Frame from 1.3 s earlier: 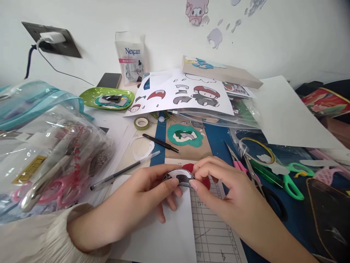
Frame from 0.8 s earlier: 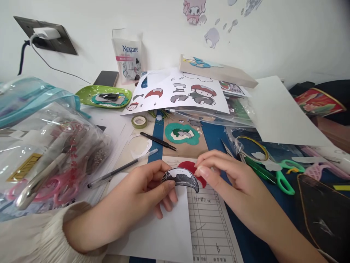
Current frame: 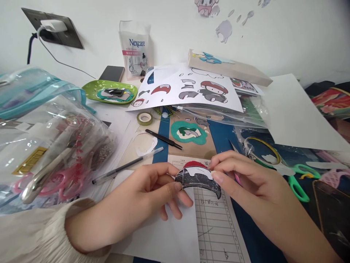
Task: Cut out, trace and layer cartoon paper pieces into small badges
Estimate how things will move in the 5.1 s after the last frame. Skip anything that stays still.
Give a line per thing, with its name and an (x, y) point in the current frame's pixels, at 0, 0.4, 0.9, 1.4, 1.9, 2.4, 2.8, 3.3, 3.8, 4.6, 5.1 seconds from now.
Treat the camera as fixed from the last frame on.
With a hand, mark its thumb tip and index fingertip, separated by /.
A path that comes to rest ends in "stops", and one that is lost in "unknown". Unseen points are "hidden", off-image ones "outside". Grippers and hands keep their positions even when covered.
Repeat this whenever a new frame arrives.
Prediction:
black-and-white crescent paper cutout: (198, 179) (198, 180) (198, 182) (201, 190) (206, 180) (221, 149) (229, 145) (231, 148) (222, 157) (215, 159) (219, 156)
stack of blank white paper: (167, 235) (167, 235) (167, 235) (167, 235) (167, 235) (167, 235) (162, 205) (162, 224) (205, 239) (195, 210) (195, 210)
left hand: (190, 184)/(183, 192) (190, 181)/(185, 191) (191, 182)/(190, 200) (193, 189)/(192, 206) (192, 189)/(183, 202) (158, 192)/(152, 226) (133, 245)/(161, 187) outside/(167, 213) outside/(207, 218) (176, 175)/(184, 168) unknown
right hand: (212, 170)/(216, 185) (212, 171)/(216, 186) (211, 172)/(214, 185) (205, 174)/(208, 188) (215, 167)/(221, 182) (232, 137)/(228, 154) (239, 135)/(236, 154) (241, 139)/(239, 157) (234, 147)/(233, 164) (227, 148)/(232, 167) unknown

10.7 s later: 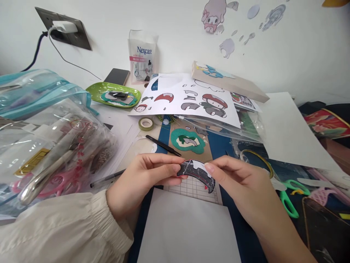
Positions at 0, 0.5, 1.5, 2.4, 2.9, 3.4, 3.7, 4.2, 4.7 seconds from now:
red crescent paper cutout: (184, 176) (196, 176) (189, 165) (190, 163) (192, 163) (192, 177) (193, 177) (192, 177) (195, 182)
right hand: (205, 163)/(203, 175) (204, 161)/(198, 169) (204, 163)/(201, 173) (204, 164)/(201, 174) (204, 166)/(203, 176) (204, 165)/(205, 175) (202, 164)/(204, 174) (203, 164)/(206, 175) (207, 166)/(199, 162)

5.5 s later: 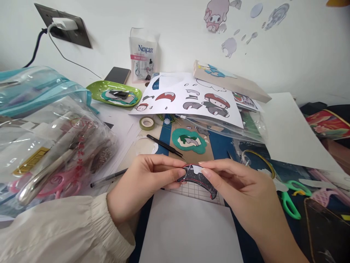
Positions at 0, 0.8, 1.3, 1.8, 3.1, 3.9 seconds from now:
black-and-white crescent paper cutout: (196, 178) (191, 183) (191, 175) (189, 177) (193, 173) (189, 174)
left hand: (190, 172)/(190, 167) (190, 172)/(192, 177) (185, 167)/(189, 172) (190, 170)/(191, 176) (195, 180)/(196, 171) (193, 170)/(182, 177)
right hand: (204, 168)/(198, 169) (197, 175)/(191, 167) (200, 172)/(193, 165) (193, 182)/(188, 163) (198, 178)/(192, 163) (207, 170)/(200, 179)

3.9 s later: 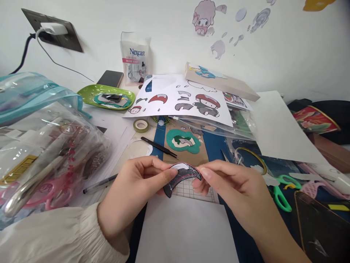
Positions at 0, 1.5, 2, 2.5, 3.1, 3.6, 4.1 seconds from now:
black-and-white crescent paper cutout: (182, 175) (173, 187) (172, 194) (170, 191) (172, 181) (180, 175) (181, 175)
red crescent paper cutout: (182, 179) (173, 191) (165, 202) (165, 199) (166, 203) hidden hidden
left hand: (185, 171)/(175, 179) (188, 175)/(175, 188) (186, 176)/(182, 189) (182, 174)/(177, 185) (185, 181)/(181, 194) (186, 188)/(185, 181) (190, 190)/(189, 183)
right hand: (199, 170)/(193, 179) (190, 185)/(181, 185) (186, 180)/(181, 199) (183, 188)/(182, 202) (187, 182)/(188, 196) (191, 173)/(200, 192) (189, 173)/(194, 189)

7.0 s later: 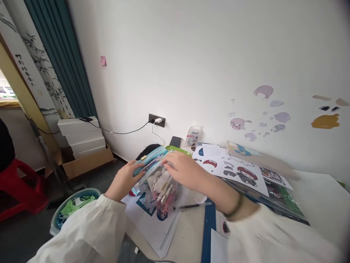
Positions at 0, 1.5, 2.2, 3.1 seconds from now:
clear pencil pouch with light blue trim: (149, 163) (149, 166) (145, 168) (172, 168)
slim pastel pen-style craft knife: hidden hidden (166, 137) outside
small white cap: hidden hidden (157, 152) (237, 262)
left hand: (145, 170)/(146, 166) (148, 174)/(145, 163) (142, 169)/(142, 163) outside

